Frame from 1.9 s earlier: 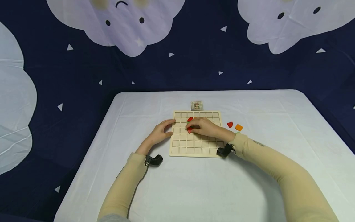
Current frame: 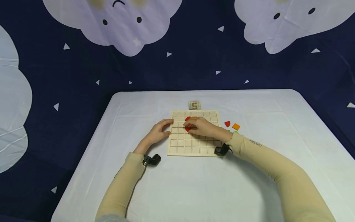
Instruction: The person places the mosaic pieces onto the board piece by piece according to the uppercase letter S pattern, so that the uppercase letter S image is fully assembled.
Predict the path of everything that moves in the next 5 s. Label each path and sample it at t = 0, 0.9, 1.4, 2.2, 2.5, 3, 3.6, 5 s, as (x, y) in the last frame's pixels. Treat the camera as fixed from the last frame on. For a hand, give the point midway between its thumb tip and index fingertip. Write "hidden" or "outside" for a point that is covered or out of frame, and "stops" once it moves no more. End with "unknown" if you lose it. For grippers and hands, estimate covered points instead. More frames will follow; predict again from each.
orange square tile: (236, 126) (236, 126) (236, 126) (236, 126) (237, 126) (237, 126) (229, 114) (196, 129)
right hand: (186, 130) (230, 101) (248, 115) (241, 126) (239, 126) (239, 126) (233, 114) (197, 128)

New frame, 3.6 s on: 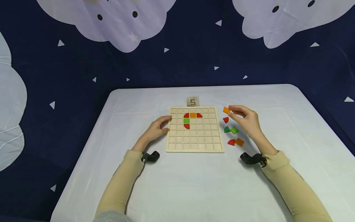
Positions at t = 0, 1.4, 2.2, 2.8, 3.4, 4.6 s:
orange square tile: (227, 110) (194, 126) stops
right hand: (230, 110) (195, 125) (213, 109) (231, 120) (228, 128) (228, 128)

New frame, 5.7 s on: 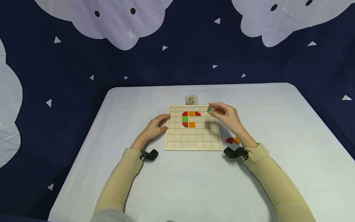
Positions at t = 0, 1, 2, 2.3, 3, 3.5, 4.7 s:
teal quarter-circle tile: (210, 110) (198, 125) stops
light green square tile: (237, 129) (237, 129) (237, 129) (237, 129) (237, 129) (237, 129) (242, 122)
right hand: (211, 109) (197, 124) (224, 104) (244, 110) (244, 125) (240, 129) (245, 121)

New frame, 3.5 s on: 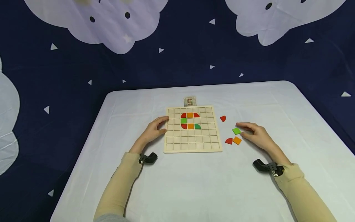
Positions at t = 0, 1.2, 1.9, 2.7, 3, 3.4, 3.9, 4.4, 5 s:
light green square tile: (236, 131) (240, 122) (209, 113) (198, 129) (198, 131) stops
right hand: (239, 129) (244, 121) (213, 112) (200, 128) (199, 130) (199, 131) (208, 119) (226, 111) (224, 117)

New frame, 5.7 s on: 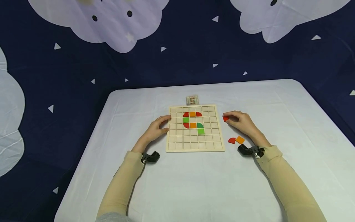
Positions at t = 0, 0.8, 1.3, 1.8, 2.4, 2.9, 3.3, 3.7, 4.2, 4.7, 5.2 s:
red quarter-circle tile: (226, 118) (215, 117) (201, 134) (201, 137) stops
orange square tile: (240, 140) (240, 140) (240, 140) (240, 140) (240, 140) (240, 140) (240, 140) (240, 140) (240, 140) (240, 140) (238, 130)
right hand: (226, 118) (215, 117) (201, 134) (200, 138) unknown

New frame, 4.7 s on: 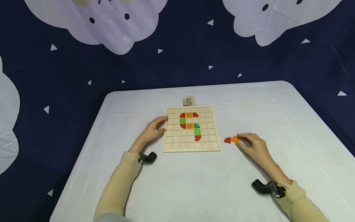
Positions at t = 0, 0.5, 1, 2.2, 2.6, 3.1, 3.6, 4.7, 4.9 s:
orange square tile: (235, 139) (234, 130) (213, 117) (191, 137) stops
right hand: (238, 140) (237, 130) (216, 117) (192, 137) (192, 136) (220, 117) (229, 131) (227, 134) (224, 135)

